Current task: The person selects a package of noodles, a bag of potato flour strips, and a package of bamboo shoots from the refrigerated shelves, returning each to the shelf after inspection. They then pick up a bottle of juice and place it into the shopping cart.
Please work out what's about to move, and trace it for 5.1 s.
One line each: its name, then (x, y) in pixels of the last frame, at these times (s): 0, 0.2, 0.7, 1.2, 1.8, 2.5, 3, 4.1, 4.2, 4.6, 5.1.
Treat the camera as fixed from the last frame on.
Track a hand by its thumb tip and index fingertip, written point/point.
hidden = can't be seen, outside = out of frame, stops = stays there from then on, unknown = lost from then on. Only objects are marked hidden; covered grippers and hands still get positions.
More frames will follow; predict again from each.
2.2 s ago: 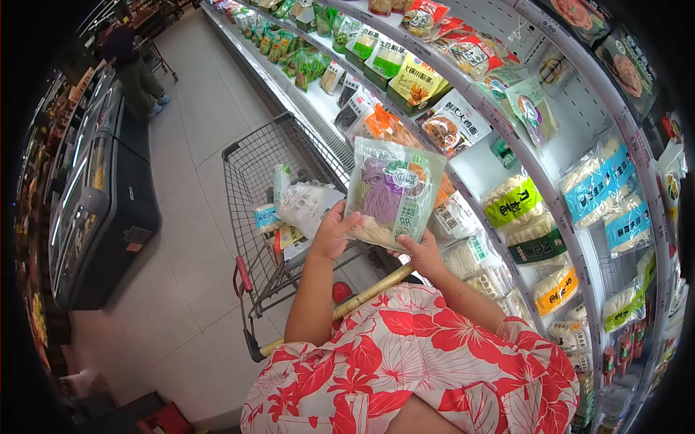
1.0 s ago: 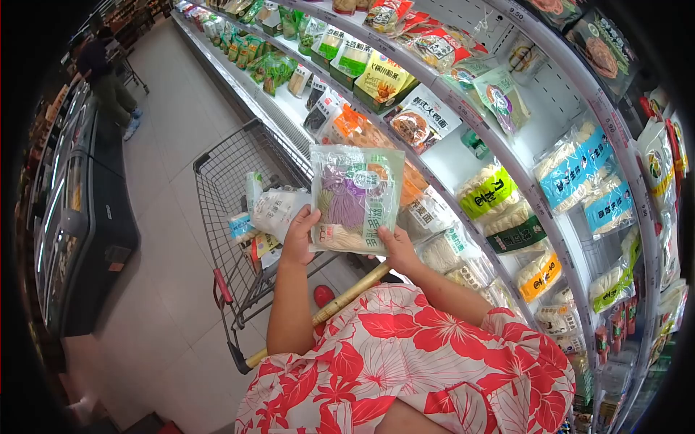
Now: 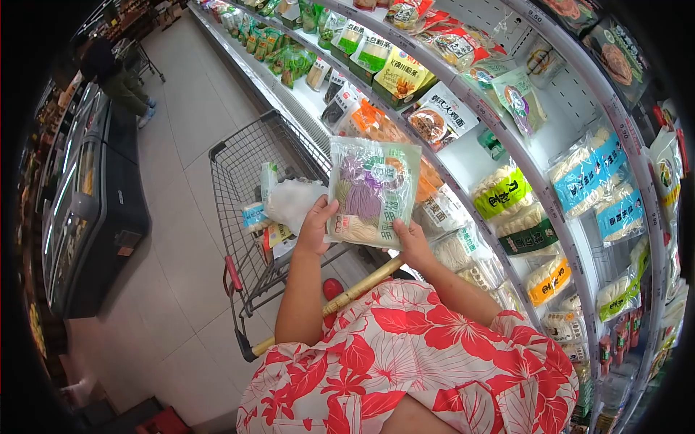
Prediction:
pale green package of purple and white noodles: (372, 192) (372, 192) (370, 193) (371, 192) (369, 192) (367, 192) (414, 176) (543, 116) (548, 120) (553, 122) (545, 125)
left hand: (335, 201)/(342, 195) (336, 201)/(343, 194) (334, 201)/(342, 191) (333, 200)/(341, 192) (333, 200)/(341, 191) (333, 201)/(340, 190) (381, 198)/(384, 177) (528, 127)/(529, 108) (529, 133)/(533, 108) (526, 125)/(527, 106) (354, 238)/(357, 232)
right hand: (398, 219)/(385, 223) (398, 220)/(385, 223) (396, 220)/(384, 223) (395, 220)/(383, 224) (394, 221)/(382, 223) (395, 219)/(382, 223) (439, 209)/(426, 205) (537, 144)/(551, 126) (536, 138)/(549, 122) (536, 139)/(541, 130) (391, 243)/(392, 233)

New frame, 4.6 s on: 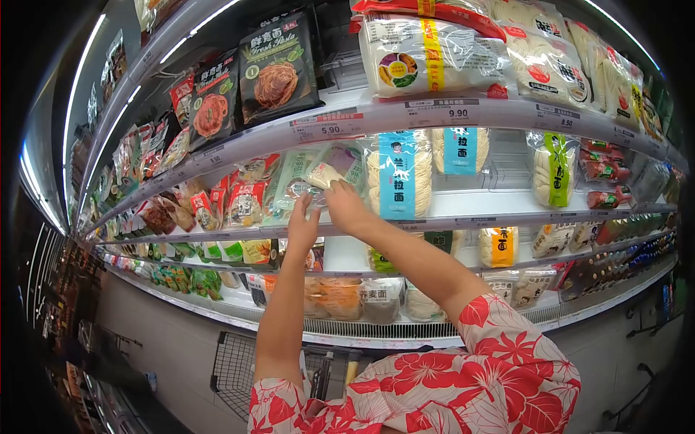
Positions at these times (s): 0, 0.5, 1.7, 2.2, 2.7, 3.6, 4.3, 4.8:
wire shopping cart with yellow handle: (248, 374) (248, 374) (206, 408) (194, 405) (172, 369) (138, 347) (134, 339) (135, 339)
left hand: (316, 209)/(306, 193) (312, 386)/(312, 381) (325, 377)/(332, 373) (301, 373)/(307, 370) (281, 369)/(285, 368) (231, 360)/(229, 364) (210, 352)/(207, 355) (201, 349)/(204, 352)
right hand: (333, 207)/(329, 196) (332, 372)/(327, 366) (298, 370)/(297, 367) (279, 367)/(283, 366) (258, 361)/(263, 359) (220, 345)/(222, 344) (203, 337)/(204, 336) (188, 377)/(186, 372)

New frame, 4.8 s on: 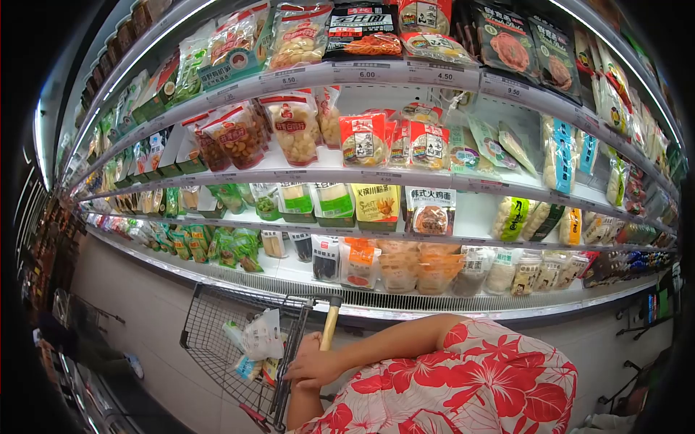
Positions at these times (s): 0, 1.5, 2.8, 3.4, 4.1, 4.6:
wire shopping cart with yellow handle: (250, 347) (261, 356) (264, 352) (262, 350) (254, 349) (246, 350)
left hand: (308, 339)/(315, 342) (334, 350)/(337, 351) (334, 355)/(342, 354) (336, 347)/(343, 347) (340, 342)/(347, 328) (295, 336)/(298, 317)
right hand: (301, 386)/(288, 379) (327, 432)/outside (326, 341)/(333, 332) (325, 338)/(333, 330) (315, 328)/(325, 321) (310, 326)/(319, 318)

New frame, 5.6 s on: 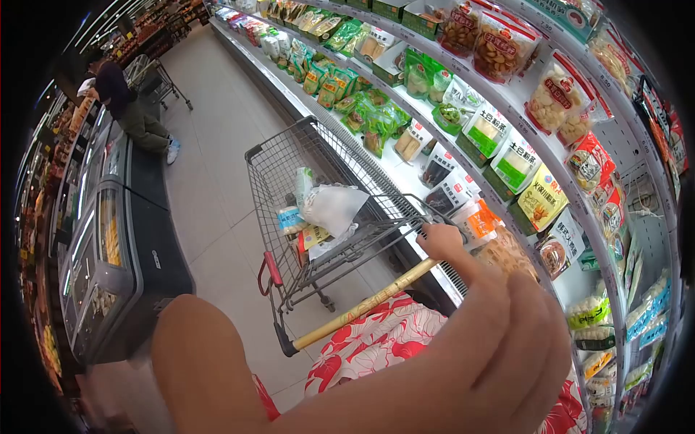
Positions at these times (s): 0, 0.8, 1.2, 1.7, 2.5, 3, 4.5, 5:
wire shopping cart with yellow handle: (320, 215) (317, 210) (322, 210) (332, 219) (349, 255) (356, 268) (363, 270) (315, 229)
left hand: (476, 356)/(521, 334) (395, 274)/(403, 261) (417, 287)/(415, 270) (431, 305)/(426, 299) (443, 336)/(435, 341) (449, 350)/(442, 356) (439, 344)/(436, 342) (388, 281)/(379, 276)
right hand: (420, 236)/(429, 236) (429, 226)/(433, 229) (441, 284)/(448, 262) (473, 383)/(472, 386) (480, 383)/(478, 383) (484, 377)/(480, 379) (500, 293)/(497, 286) (452, 265)/(449, 259)

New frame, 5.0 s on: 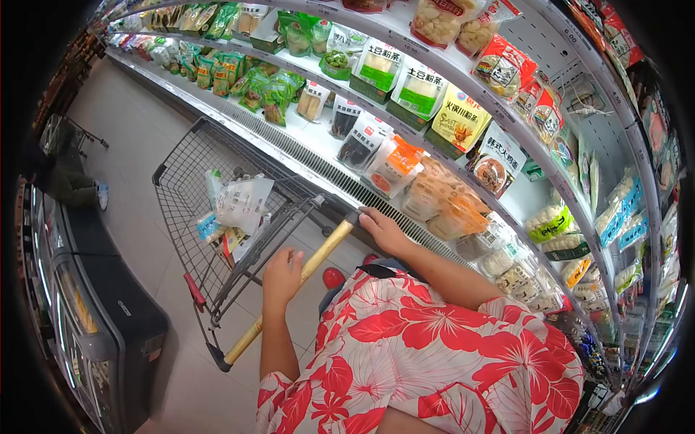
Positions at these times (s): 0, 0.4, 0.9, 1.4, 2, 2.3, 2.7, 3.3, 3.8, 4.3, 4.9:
green and white bag of potato flour strips: (378, 65) (378, 65) (378, 65) (378, 65) (367, 66) (361, 61) (344, 56) (251, 90) (219, 130) (224, 127) (225, 126)
wire shopping cart with yellow handle: (233, 222) (211, 193) (196, 168) (182, 172) stops
left hand: (300, 255)/(293, 251) (295, 205)/(282, 207) (272, 168)/(256, 178) (310, 80)/(306, 76) (366, 57)/(366, 51) (350, 55)/(350, 54) (338, 60)/(338, 58) (239, 103)/(254, 85) (190, 118)/(216, 102) (196, 125)/(215, 115) (198, 126)/(215, 112)
right hand: (364, 217)/(362, 210) (408, 169)/(400, 176) (405, 108)/(399, 108) (378, 66)/(395, 63) (371, 57)/(393, 54) (368, 61)/(376, 59) (360, 59)/(360, 53) (247, 108)/(247, 92) (234, 123)/(235, 129) (242, 121)/(238, 125) (247, 114)/(241, 122)

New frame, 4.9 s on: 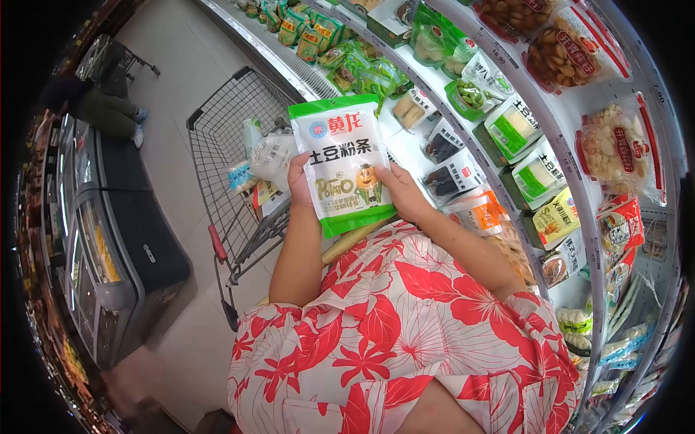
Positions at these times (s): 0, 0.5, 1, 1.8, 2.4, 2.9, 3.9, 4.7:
left hand: (304, 155)/(328, 135) (329, 153)/(332, 145) (318, 159)/(349, 147) (307, 159)/(323, 141) (315, 158)/(332, 141) (320, 157)/(334, 143) (339, 169)/(340, 143) unknown
right hand: (378, 166)/(363, 166) (375, 179)/(363, 167) (358, 179)/(358, 160) (384, 173)/(378, 168) (383, 175)/(369, 169) (388, 171)/(368, 170) stops

